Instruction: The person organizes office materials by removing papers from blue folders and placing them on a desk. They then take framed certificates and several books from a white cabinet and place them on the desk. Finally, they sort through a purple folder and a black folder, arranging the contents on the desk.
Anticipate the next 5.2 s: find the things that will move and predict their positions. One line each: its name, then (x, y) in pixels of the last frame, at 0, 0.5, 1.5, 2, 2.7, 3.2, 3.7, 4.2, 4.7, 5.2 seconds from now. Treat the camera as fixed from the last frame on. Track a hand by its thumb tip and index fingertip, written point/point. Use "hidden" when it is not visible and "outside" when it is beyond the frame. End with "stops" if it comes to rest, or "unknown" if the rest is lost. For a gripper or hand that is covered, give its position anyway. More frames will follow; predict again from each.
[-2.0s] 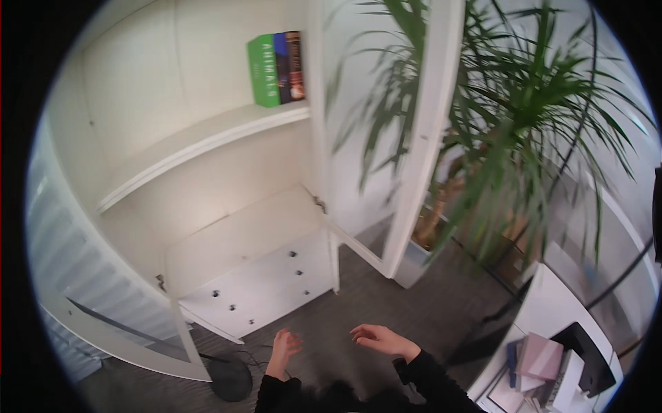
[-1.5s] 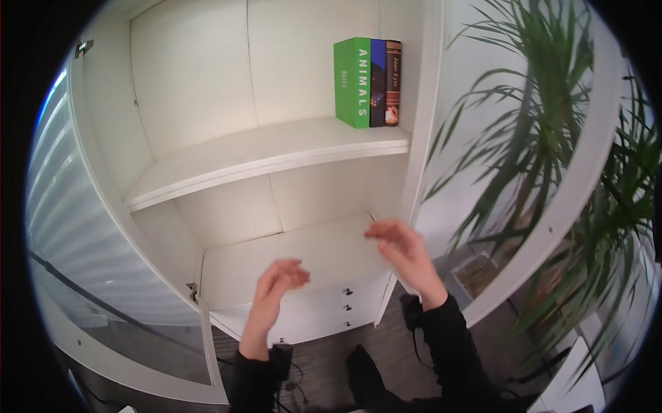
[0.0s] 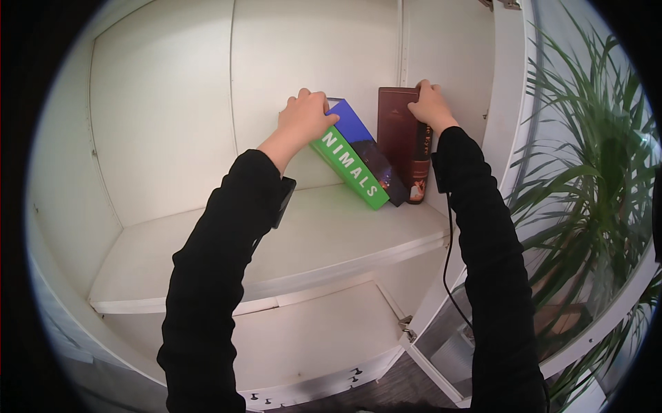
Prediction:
green and blue books: (354, 155) (339, 165) (289, 191) (277, 198) (264, 199) (257, 188) (245, 192) (380, 282) (483, 412) outside
dark red hardcover book: (403, 145) (372, 132) (331, 158) (377, 124) (371, 127) (395, 134) (496, 192) (565, 365) hidden hidden
left hand: (333, 120)/(320, 114) (298, 137)/(289, 141) (249, 165)/(251, 184) (223, 181)/(226, 200) (206, 178)/(219, 195) (197, 201)/(196, 184) (130, 244)/(142, 222) (229, 294)/(257, 250) outside/(430, 360) outside
right hand: (414, 104)/(421, 89) (376, 122)/(381, 109) (346, 188)/(345, 172) (408, 136)/(436, 133) (416, 122)/(436, 128) (448, 160)/(471, 134) (586, 277)/(598, 238) unknown

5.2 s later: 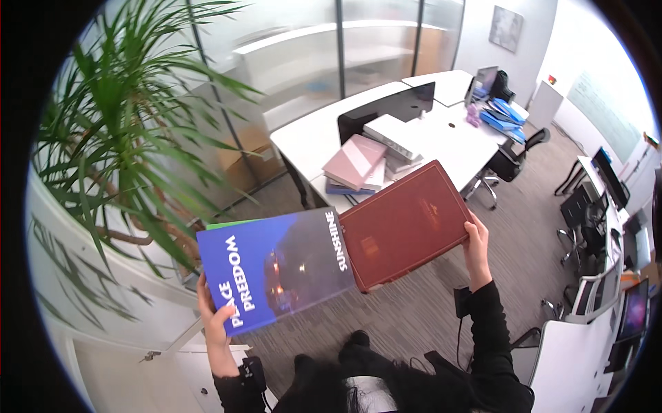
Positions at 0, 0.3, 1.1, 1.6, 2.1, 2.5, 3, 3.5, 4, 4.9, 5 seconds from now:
green and blue books: (277, 266) (311, 221) (344, 159) (356, 159) (351, 161) (366, 147) (366, 147) hidden hidden hidden hidden
dark red hardcover book: (405, 225) (435, 216) (413, 204) (412, 205) (412, 200) (412, 200) (412, 200) hidden hidden hidden hidden
left hand: (230, 307)/(210, 271) (267, 246)/(266, 231) (318, 165)/(324, 166) (334, 170)/(334, 171) (330, 174)/(324, 172) (396, 178)/(386, 159) (483, 208)/(482, 190) (565, 195)/(569, 196) (612, 194)/(612, 199) (572, 133)/(573, 136) (566, 132)/(566, 134)
right hand: (467, 224)/(461, 209) (480, 238)/(478, 231) (427, 241)/(430, 240) (424, 241)/(437, 243) (432, 244)/(433, 243) (467, 263)/(463, 260) (513, 282)/(509, 280) (536, 241)/(534, 240) (558, 218)/(555, 218) (577, 158)/(575, 157) (578, 159)/(577, 159)

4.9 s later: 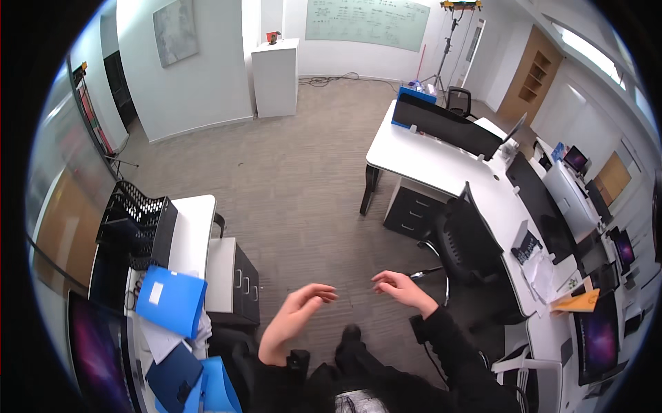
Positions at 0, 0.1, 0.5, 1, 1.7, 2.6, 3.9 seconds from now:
left hand: (321, 299)/(333, 291) (300, 264)/(307, 258) (273, 210)/(271, 209) (272, 133)/(270, 133) (319, 91)/(319, 93) (394, 76)/(396, 78) (456, 107)/(457, 110)
right hand: (381, 285)/(375, 281) (386, 263)/(381, 260) (357, 170)/(355, 170) (349, 118)/(349, 118) (368, 86)/(369, 87) (401, 82)/(403, 84) (428, 102)/(423, 98)

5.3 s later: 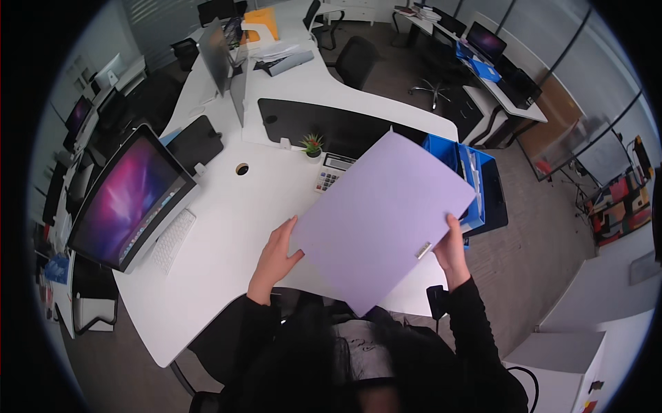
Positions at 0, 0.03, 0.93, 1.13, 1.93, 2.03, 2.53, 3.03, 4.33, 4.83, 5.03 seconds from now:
purple folder: (381, 219) (372, 218) (300, 252) (299, 251) (298, 248) (297, 249) (278, 253) (281, 255) (283, 246) (293, 239) (293, 240)
stack of dark printed papers: hidden hidden hidden hidden hidden hidden (297, 251) (287, 248) (263, 250) (204, 252) (214, 244)
left hand: (304, 253)/(295, 220) (299, 256)/(289, 223) (277, 298)/(262, 275) (279, 297)/(265, 275) (269, 295)/(261, 273) (268, 295)/(261, 273) (239, 291)/(246, 294) (261, 279)/(259, 278) (252, 282)/(249, 275) (210, 286)/(207, 283) (218, 274)/(217, 272)
right hand: (452, 215)/(439, 209) (440, 212)/(427, 206) (322, 231)/(320, 230) (320, 246)/(319, 238) (322, 252)/(316, 236) (322, 253)/(315, 237) (343, 253)/(335, 241) (344, 255)/(332, 234) (344, 252)/(333, 235) (346, 242)/(342, 235) (337, 249)/(343, 240)

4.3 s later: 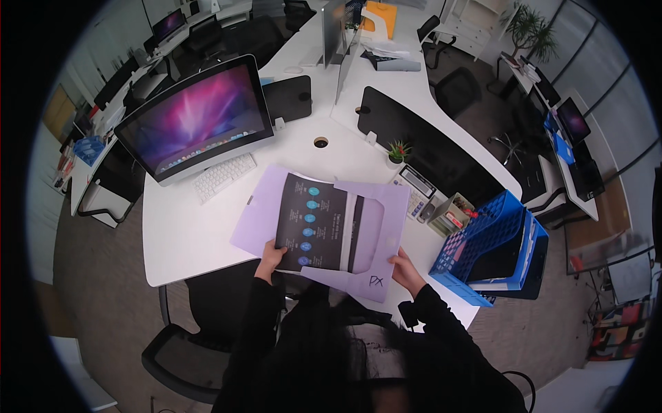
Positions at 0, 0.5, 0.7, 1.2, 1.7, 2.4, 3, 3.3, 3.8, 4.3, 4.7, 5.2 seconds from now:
stack of dark printed papers: (316, 224) (256, 199) (270, 196) (291, 196) (301, 201) (303, 200) (281, 198) stops
black clipboard: (495, 261) (495, 261) (495, 261) (495, 261) (495, 261) (495, 257) (532, 268) (527, 257) (435, 200) (352, 196) (359, 209) (353, 243)
stack of white papers: hidden hidden hidden hidden hidden hidden hidden hidden hidden (359, 197) (366, 211) (361, 245)
left hand: (285, 248)/(285, 241) (242, 233)/(240, 228) (256, 226)/(255, 223) (277, 223)/(276, 224) (273, 218)/(261, 211) (267, 225)/(255, 217) (296, 211)/(295, 198) (371, 242)/(381, 222) (371, 241)/(378, 221) (326, 224)/(326, 210) (300, 222)/(303, 208) (286, 243)/(293, 236)
right hand: (389, 261)/(385, 242) (392, 253)/(390, 245) (380, 256)/(386, 250) (402, 272)/(407, 260) (489, 284)/(508, 278) (486, 268)/(489, 270) (535, 293)/(526, 293) (534, 292)/(531, 283) (409, 259)/(421, 232) (409, 253)/(419, 240) (414, 250)/(411, 247) (419, 246)/(416, 243)

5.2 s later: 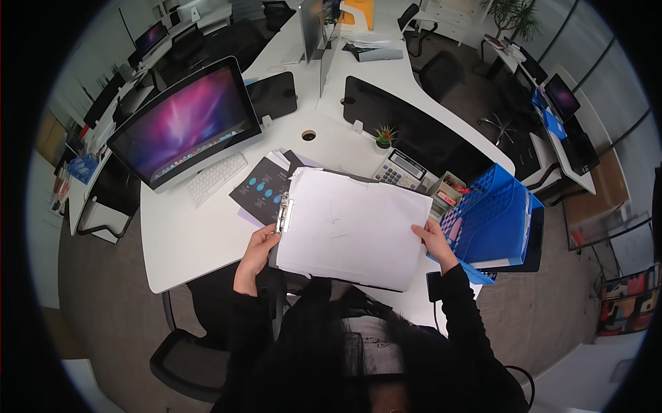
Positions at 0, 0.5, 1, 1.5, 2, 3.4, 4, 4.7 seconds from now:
black clipboard: (346, 229) (338, 235) (337, 243) (298, 223) (326, 237) (354, 231) stops
stack of white papers: (354, 229) (345, 234) (348, 240) (374, 216) (370, 193) (289, 203) (272, 200) (272, 200)
blue folder: (501, 225) (501, 225) (501, 225) (501, 225) (501, 225) (506, 231) (570, 206) (353, 165)
left hand: (280, 234)/(286, 227) (283, 246)/(284, 242) (285, 244)/(286, 238) (265, 240)/(267, 235) (294, 231)/(286, 223) (269, 211)/(253, 207) (352, 196)/(358, 187) (321, 223)/(328, 198)
right hand: (412, 226)/(409, 223) (398, 233)/(395, 230) (399, 232)/(395, 231) (421, 223)/(417, 222) (421, 213)/(415, 213) (513, 250)/(522, 246) (603, 269)/(606, 264) (423, 187)/(418, 173)

